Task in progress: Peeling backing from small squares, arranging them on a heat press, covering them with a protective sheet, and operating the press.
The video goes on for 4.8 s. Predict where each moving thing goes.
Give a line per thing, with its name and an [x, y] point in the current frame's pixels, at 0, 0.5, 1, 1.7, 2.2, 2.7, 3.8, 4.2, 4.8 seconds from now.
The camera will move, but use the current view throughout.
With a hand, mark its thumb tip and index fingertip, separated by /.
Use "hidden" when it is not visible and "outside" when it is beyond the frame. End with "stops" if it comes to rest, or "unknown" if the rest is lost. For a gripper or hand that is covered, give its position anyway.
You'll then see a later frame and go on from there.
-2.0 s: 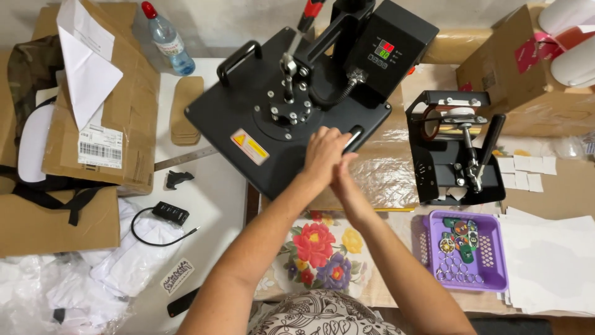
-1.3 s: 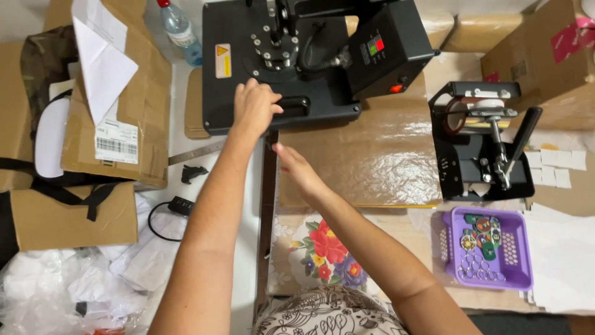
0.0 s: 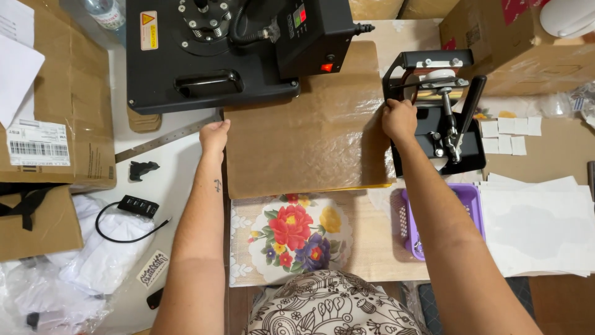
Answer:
brown protective sheet: [307, 123] [307, 122] [305, 125] [325, 176] [319, 275] [311, 220] stops
left hand: [229, 120]/[225, 123] [227, 120]/[224, 122] [222, 121]/[221, 124] [190, 187]/[188, 184] [206, 236]/[201, 235] [243, 196]/[230, 188] [223, 225]/[219, 220] [221, 229]/[218, 225] [223, 231]/[220, 226]
right hand: [387, 108]/[389, 103] [386, 108]/[387, 107] [390, 104]/[391, 105] [451, 165]/[449, 166] [413, 220]/[414, 220] [382, 191]/[388, 185] [310, 116]/[316, 99] [310, 116]/[316, 99] [319, 112]/[320, 105]

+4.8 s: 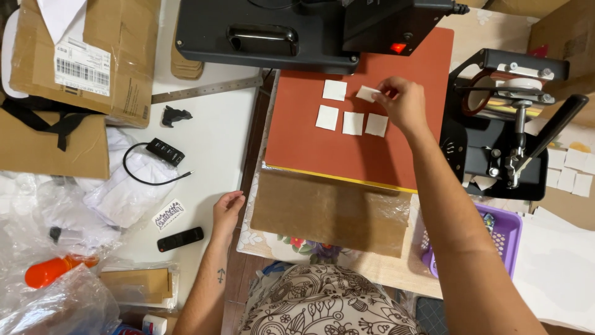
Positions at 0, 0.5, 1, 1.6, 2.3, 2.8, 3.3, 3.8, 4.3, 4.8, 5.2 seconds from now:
small white square: [377, 125] [377, 125] [377, 125] [377, 125] [377, 124] [388, 115] [384, 130] [388, 129] stops
small white square with dark tape: [326, 117] [326, 117] [326, 117] [326, 117] [326, 117] [326, 117] [326, 117] [329, 118] [330, 118] [333, 125] [329, 137]
left hand: [244, 196]/[242, 191] [247, 197]/[246, 192] [247, 201]/[245, 195] [247, 201]/[245, 195] [258, 197]/[256, 191] [261, 190]/[261, 185] [317, 123]/[314, 113] [330, 123]/[324, 104] [330, 127]/[320, 107] [330, 130]/[330, 125] [287, 153]/[299, 149]
right hand: [373, 96]/[376, 89] [373, 100]/[369, 94] [337, 95]/[347, 81] [340, 91]/[344, 92] [379, 130]/[388, 113] [394, 119]/[395, 117] [369, 130]/[372, 119] [360, 128]/[364, 115] [354, 139]/[360, 136] [390, 143]/[391, 140] [402, 219]/[412, 205]

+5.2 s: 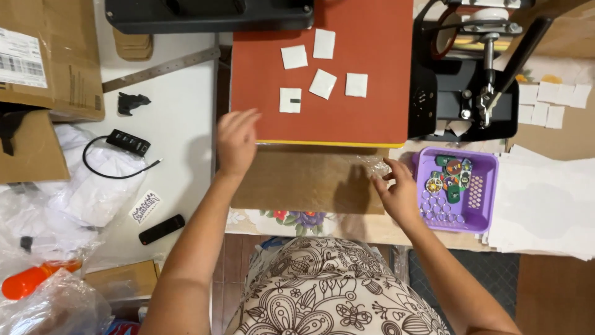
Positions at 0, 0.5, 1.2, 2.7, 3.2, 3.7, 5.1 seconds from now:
brown protective sheet: [309, 181] [309, 177] [308, 182] [310, 196] [312, 198] [318, 192] [177, 225]
left hand: [248, 124]/[259, 118] [238, 143]/[229, 136] [226, 155]/[225, 156] [225, 174]/[226, 179] [231, 205]/[221, 210] [220, 201]/[219, 198] [77, 251]/[57, 221]
right hand: [375, 176]/[384, 160] [380, 156]/[396, 147] [390, 162]/[390, 160] [401, 186]/[396, 190] [401, 209]/[400, 220] [424, 196]/[418, 201] [335, 193]/[340, 173]

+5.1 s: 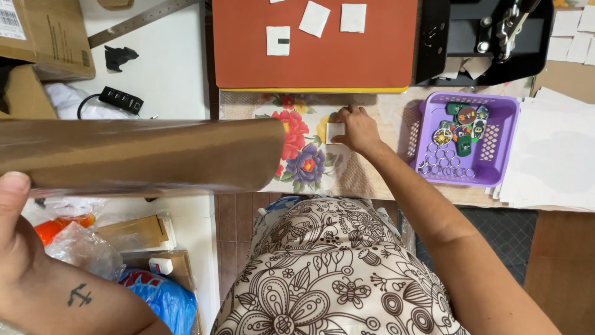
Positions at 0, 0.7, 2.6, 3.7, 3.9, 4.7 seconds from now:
brown protective sheet: [139, 156] [128, 133] [201, 162] [346, 173] [344, 170] [311, 73]
small white square with dark tape: [278, 41] [278, 41] [278, 41] [274, 28] [279, 18] hidden
small white square: [336, 133] [348, 100] outside stops
left hand: [20, 173]/outside [48, 167]/[24, 156] [66, 281]/[37, 270] [276, 49]/[267, 23] [280, 35]/[273, 12] [202, 78]/[204, 76]
right hand: [333, 142]/[339, 120] [361, 95]/[358, 92] [379, 119]/[373, 91] [447, 207]/[443, 201] [444, 208]/[441, 200] [417, 56]/[421, 40]

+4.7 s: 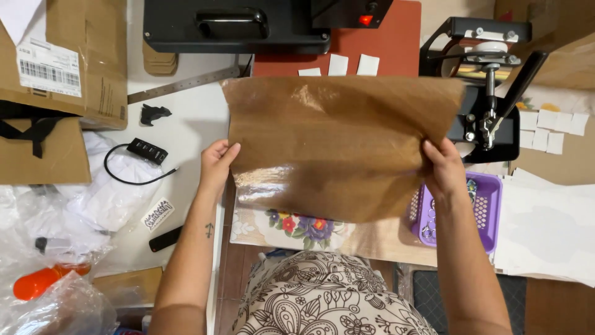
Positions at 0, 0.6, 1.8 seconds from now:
brown protective sheet: [335, 147] [323, 129] [322, 111]
left hand: [239, 144]/[239, 142] [239, 126]/[239, 123] [233, 101]/[232, 102]
right hand: [424, 141]/[426, 129] [407, 101]/[408, 91] [401, 53]/[402, 64]

